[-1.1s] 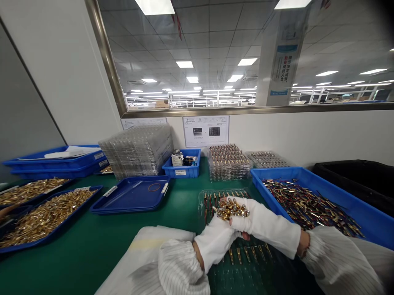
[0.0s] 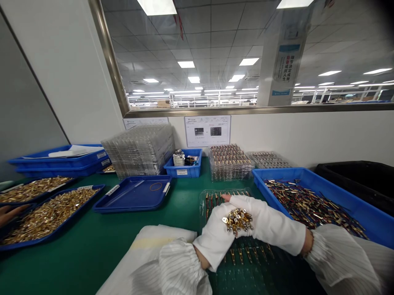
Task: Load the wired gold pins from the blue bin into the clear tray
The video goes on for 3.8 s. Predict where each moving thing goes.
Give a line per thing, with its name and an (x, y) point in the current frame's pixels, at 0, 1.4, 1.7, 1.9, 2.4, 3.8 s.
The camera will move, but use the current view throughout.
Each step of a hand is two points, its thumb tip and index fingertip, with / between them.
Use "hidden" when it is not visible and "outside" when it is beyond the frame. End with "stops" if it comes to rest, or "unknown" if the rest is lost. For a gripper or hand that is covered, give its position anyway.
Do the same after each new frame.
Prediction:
bunch of wired gold pins: (238, 220) (235, 220) (236, 216) (231, 201) (223, 199) (223, 192)
right hand: (239, 217)/(225, 197) (236, 237)/(222, 203) (235, 234)/(223, 202) (236, 217)/(228, 191) (237, 203)/(233, 196) (271, 241)/(272, 238)

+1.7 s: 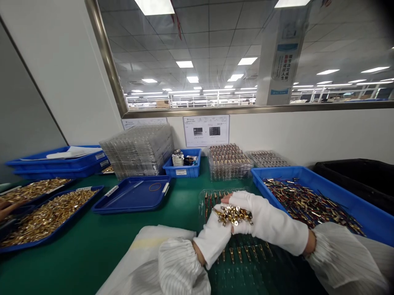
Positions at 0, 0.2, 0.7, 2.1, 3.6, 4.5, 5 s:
bunch of wired gold pins: (234, 216) (230, 201) (222, 198) (222, 192) (206, 184) (229, 212) (231, 218)
left hand: (243, 219)/(239, 210) (243, 208)/(242, 207) (236, 202)/(234, 209) (237, 200)/(235, 203) (219, 189)/(218, 193) (241, 214)/(241, 206) (236, 231)/(240, 222)
right hand: (233, 233)/(221, 202) (234, 216)/(227, 191) (236, 203)/(232, 195) (270, 240)/(271, 237) (223, 286)/outside (225, 235)/(222, 189) (226, 244)/(217, 210)

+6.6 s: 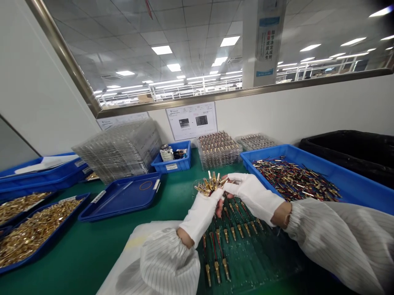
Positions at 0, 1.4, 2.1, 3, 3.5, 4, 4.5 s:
bunch of wired gold pins: (211, 185) (197, 180) (200, 181) (199, 180) (202, 182) (220, 196) (217, 191)
left hand: (224, 188)/(223, 199) (211, 181)/(212, 188) (214, 182)/(214, 189) (214, 182)/(214, 189) (215, 183)/(216, 190) (236, 203)/(236, 215) (231, 195)/(227, 203)
right hand: (224, 186)/(220, 181) (238, 185)/(233, 187) (246, 252)/(246, 253) unknown

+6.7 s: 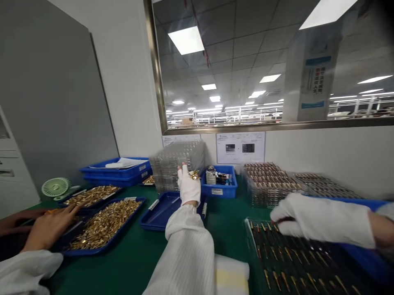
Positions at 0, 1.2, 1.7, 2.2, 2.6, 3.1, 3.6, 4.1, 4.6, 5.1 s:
bunch of wired gold pins: (193, 175) (196, 174) (216, 166) (279, 238) (260, 221) (274, 225) (263, 218) (262, 216) (256, 214) (244, 206)
clear plastic slotted tray: hidden (187, 136) (238, 199) outside outside outside stops
left hand: (195, 175)/(184, 164) (196, 175)/(187, 162) (223, 169)/(224, 171) (287, 244)/(287, 246) (278, 225)/(282, 236) (293, 246)/(296, 247) (269, 219)/(269, 226) (271, 222)/(271, 226) (259, 221)/(260, 226) (251, 210)/(253, 217)
right hand: (283, 226)/(278, 228) (213, 145)/(212, 144) unknown

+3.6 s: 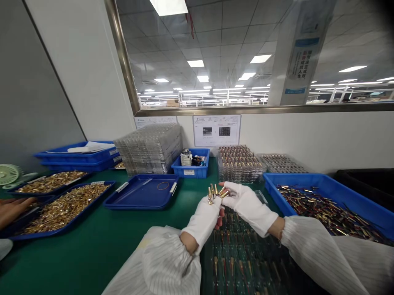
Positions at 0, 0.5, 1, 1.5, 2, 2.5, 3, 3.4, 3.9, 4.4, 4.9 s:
bunch of wired gold pins: (217, 194) (216, 193) (214, 191) (203, 185) (203, 185) (210, 194) (210, 197) (208, 197) (210, 198) stops
left hand: (222, 195)/(223, 200) (223, 197)/(224, 200) (215, 197)/(216, 201) (209, 188)/(210, 194) (211, 188)/(211, 192) (221, 201)/(223, 207) (226, 204)/(229, 212) (226, 203)/(228, 212) (228, 205)/(229, 214) stops
right hand: (222, 199)/(219, 185) (223, 196)/(220, 188) (228, 190)/(226, 189) (220, 200)/(216, 195) (223, 192)/(224, 192) (214, 195)/(207, 184) (220, 191)/(217, 191) (242, 200)/(240, 199) (241, 195)/(243, 193) (237, 194)/(238, 193) (212, 197)/(211, 200)

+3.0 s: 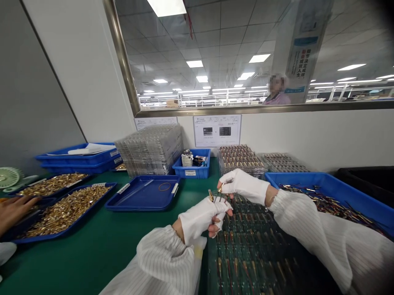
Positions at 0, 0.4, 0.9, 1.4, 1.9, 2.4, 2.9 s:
large blue plastic bin: (332, 207) (332, 207) (332, 207) (332, 207) (332, 207) (332, 207) outside
left hand: (229, 205)/(232, 212) (228, 203)/(231, 212) (231, 205)/(231, 214) (230, 205)/(232, 214) (230, 205)/(234, 214) (226, 195)/(231, 203) (240, 208)/(241, 193)
right hand: (222, 191)/(220, 191) (244, 200)/(242, 199) (243, 195)/(245, 193) (239, 194)/(240, 193) (215, 198)/(214, 201) (248, 195)/(252, 197) (313, 192)/(301, 178)

